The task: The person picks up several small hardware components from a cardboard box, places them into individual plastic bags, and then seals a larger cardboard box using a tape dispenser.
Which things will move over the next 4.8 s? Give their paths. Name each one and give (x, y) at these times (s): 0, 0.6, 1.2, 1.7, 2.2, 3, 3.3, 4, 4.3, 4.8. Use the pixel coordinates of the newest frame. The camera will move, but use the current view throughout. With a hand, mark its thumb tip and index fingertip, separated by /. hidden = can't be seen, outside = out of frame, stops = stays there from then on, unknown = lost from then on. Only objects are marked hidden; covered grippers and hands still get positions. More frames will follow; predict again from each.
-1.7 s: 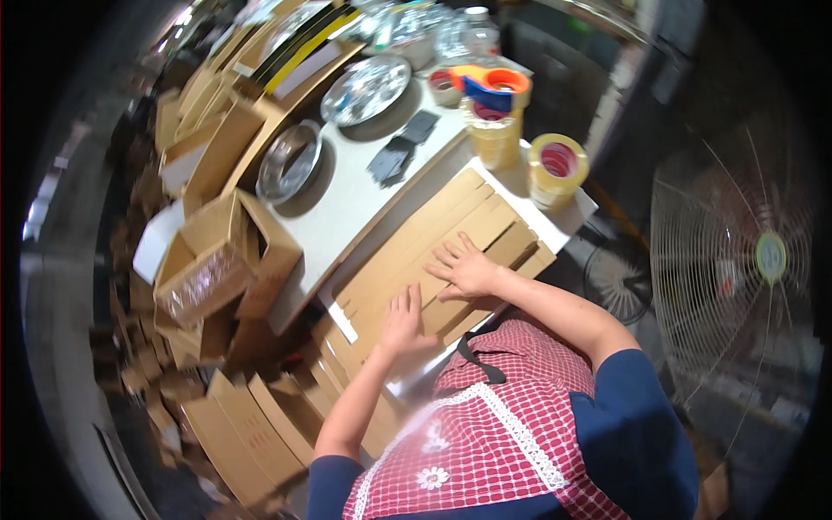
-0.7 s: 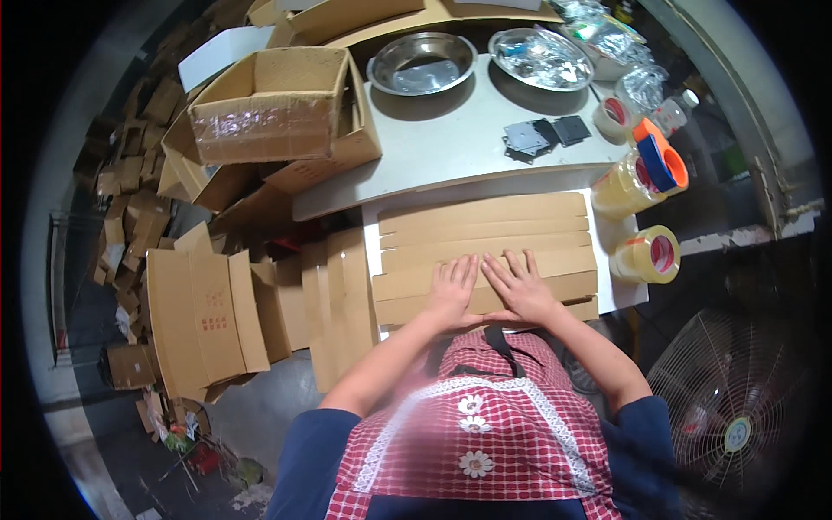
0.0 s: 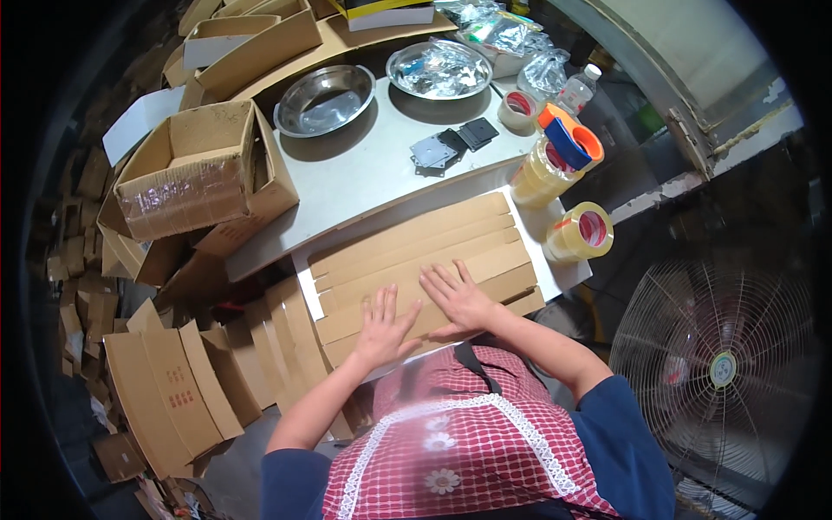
blue and orange tape dispenser: (571, 140) (571, 140) (571, 140) (571, 140) hidden hidden hidden (571, 140) (573, 134) (457, 254)
long flat cardboard box: (432, 309) (432, 307) (428, 298) (436, 300) (421, 283) (364, 312) (375, 318) (432, 306) (432, 310) (422, 314)
left hand: (421, 342)/(416, 301) (422, 343)/(425, 306) (425, 335)/(421, 298) (444, 325)/(436, 288) (464, 298)/(459, 267) (415, 299)/(401, 271) (426, 312)/(418, 283) (434, 336)/(432, 300) stops
right hand: (433, 334)/(425, 278) (475, 320)/(478, 276) (479, 310)/(478, 277) (513, 286)/(496, 265) (439, 287)/(425, 276) (343, 359)/(337, 351) (370, 325)/(369, 314) (575, 175)/(582, 148) (580, 157)/(580, 127) (464, 262)/(460, 231)

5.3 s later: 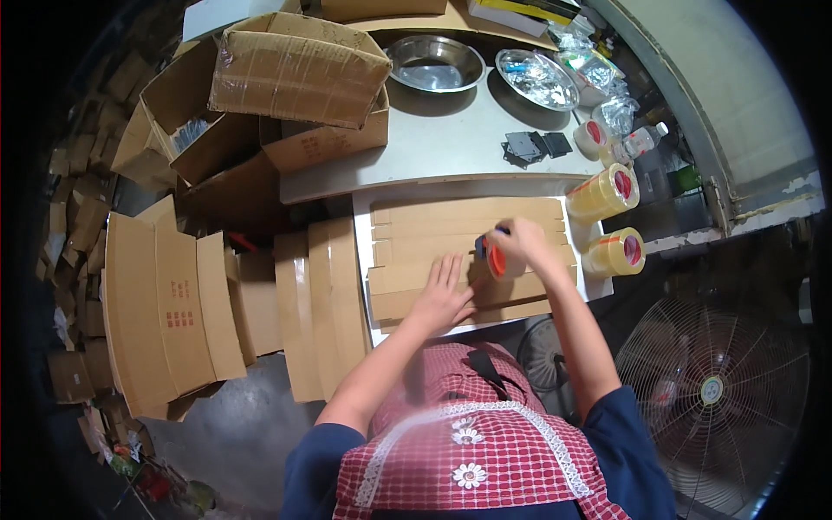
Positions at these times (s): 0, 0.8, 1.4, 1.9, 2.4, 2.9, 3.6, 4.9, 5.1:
blue and orange tape dispenser: (498, 253) (500, 276) (504, 322) (511, 338) (507, 343) (508, 348) (453, 155) hidden hidden
long flat cardboard box: (471, 287) (475, 294) (477, 293) (482, 289) (480, 288) (483, 290) (471, 288) (416, 275) (414, 274)
left hand: (471, 310)/(472, 284) (470, 314)/(467, 265) (476, 307)/(502, 271) (475, 310)/(501, 272) (473, 310)/(501, 272) (490, 310)/(505, 266) (483, 302)/(477, 264) (379, 290)/(360, 282) (379, 284)/(371, 282)
right hand: (489, 234)/(496, 233) (497, 293)/(506, 265) (489, 350)/(506, 310) (489, 367)/(506, 327) (487, 372)/(505, 331) (501, 342)/(501, 328) (462, 164)/(452, 159) (376, 259)/(365, 258) (374, 265)/(364, 262)

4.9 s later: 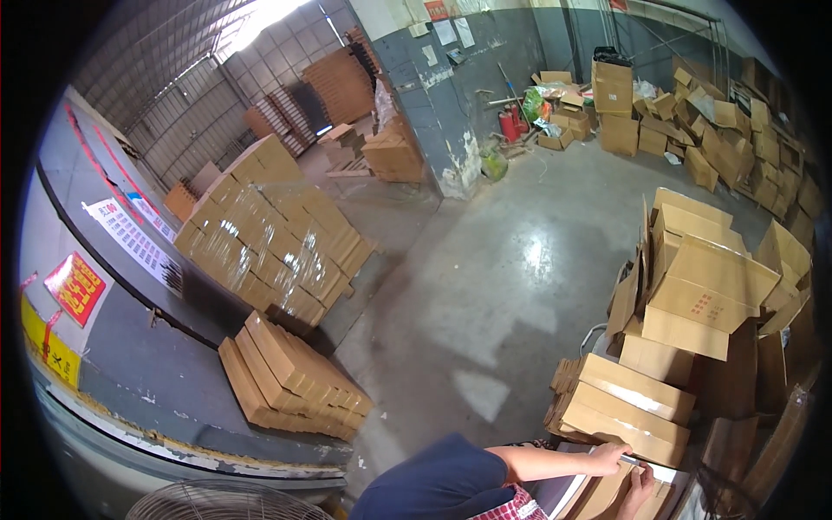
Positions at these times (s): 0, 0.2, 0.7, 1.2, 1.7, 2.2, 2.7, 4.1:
long flat cardboard box: (605, 495) (606, 494) (592, 504) (576, 514) (566, 517) outside outside outside
left hand: (616, 463)/(629, 452) (618, 465)/(622, 459) (618, 465)/(621, 462) (583, 468)/(590, 465) (578, 465)/(580, 462) (569, 467)/(569, 465) (570, 467)/(566, 461) (581, 460)/(575, 455)
right hand: (637, 472)/(642, 464) (634, 469)/(640, 461) (622, 471)/(627, 465) (586, 485)/(613, 470) (573, 475)/(584, 465) (584, 465)/(594, 462) (583, 468)/(588, 464) outside

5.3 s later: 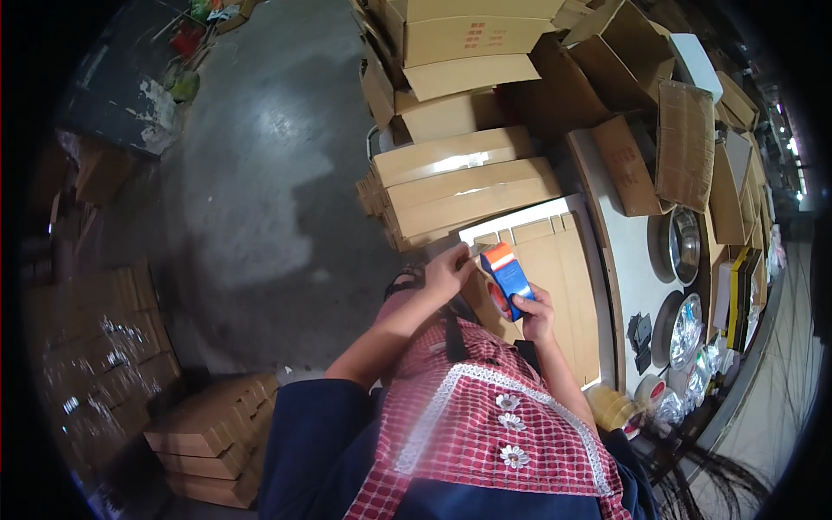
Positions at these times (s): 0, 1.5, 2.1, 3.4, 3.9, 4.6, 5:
blue and orange tape dispenser: (506, 282) (497, 286) (504, 303) (503, 306) (549, 364) (553, 376) (550, 373)
long flat cardboard box: (494, 312) (490, 310) (488, 309) (501, 322) stops
left hand: (474, 261)/(467, 258) (464, 248)/(464, 247) (458, 246)/(452, 247) (446, 297)/(497, 263) (437, 291)/(488, 257) (430, 282)/(483, 246) (480, 341)/(525, 310)
right hand: (516, 294)/(507, 290) (510, 292)/(504, 292) (511, 311)/(507, 312) (497, 328)/(502, 296) (542, 385)/(545, 358) (549, 395)/(550, 369) (546, 392)/(545, 368)

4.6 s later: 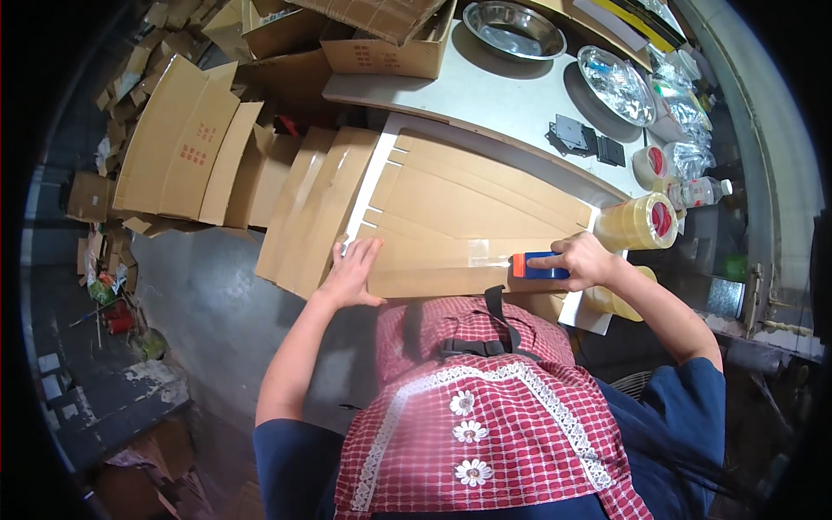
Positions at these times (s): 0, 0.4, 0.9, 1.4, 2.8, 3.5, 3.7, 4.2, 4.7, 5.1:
blue and orange tape dispenser: (539, 266) (536, 267) (491, 268) (525, 279) (525, 299) stops
long flat cardboard box: (468, 268) (462, 263) (442, 258) (451, 262) (421, 251) (424, 238) (427, 233) (421, 233) (412, 234) (417, 226)
left hand: (379, 303)/(377, 239) (463, 299)/(464, 240) (430, 284)/(457, 234) (423, 286)/(454, 231) (518, 254)/(525, 253) (525, 273)/(522, 271) (524, 271)/(522, 270) (519, 272)/(523, 270) (527, 267)/(532, 255) (513, 260)/(510, 261)
right hand: (558, 282)/(534, 261) (554, 282)/(530, 264) (508, 290)/(484, 267) (538, 306)/(515, 272) (510, 309)/(525, 307) (509, 274)/(508, 282) (509, 277)/(508, 283) (499, 276)/(507, 286) (506, 283)/(506, 291) (494, 289)/(496, 290)

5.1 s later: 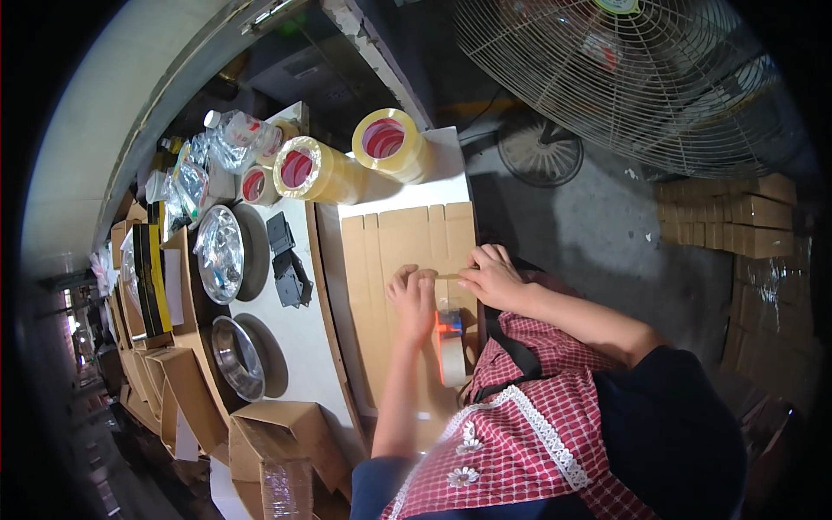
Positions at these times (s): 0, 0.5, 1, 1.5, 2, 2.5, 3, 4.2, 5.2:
blue and orange tape dispenser: (451, 347) (451, 347) (451, 347) (451, 347) (451, 432) (408, 437) (442, 356) (479, 343) (489, 325)
long flat cardboard box: (438, 383) (447, 395) (451, 395) (452, 407) (452, 432) (444, 429) (453, 408) (454, 405) (458, 390)
left hand: (429, 280)/(433, 276) (457, 285)/(455, 284) (462, 286)/(455, 281) (458, 300)/(465, 294) (467, 302)/(473, 302) (437, 352)/(447, 330) (447, 337)/(456, 308) (480, 362)/(465, 342) (455, 323)/(441, 309)
right hand: (465, 283)/(465, 278) (488, 298)/(495, 294) (488, 302)/(494, 292) (480, 312)/(488, 305) (449, 391)/(439, 384) (460, 392)/(408, 362) (449, 332)/(473, 303) (486, 314)/(505, 287) (484, 318)/(498, 284)

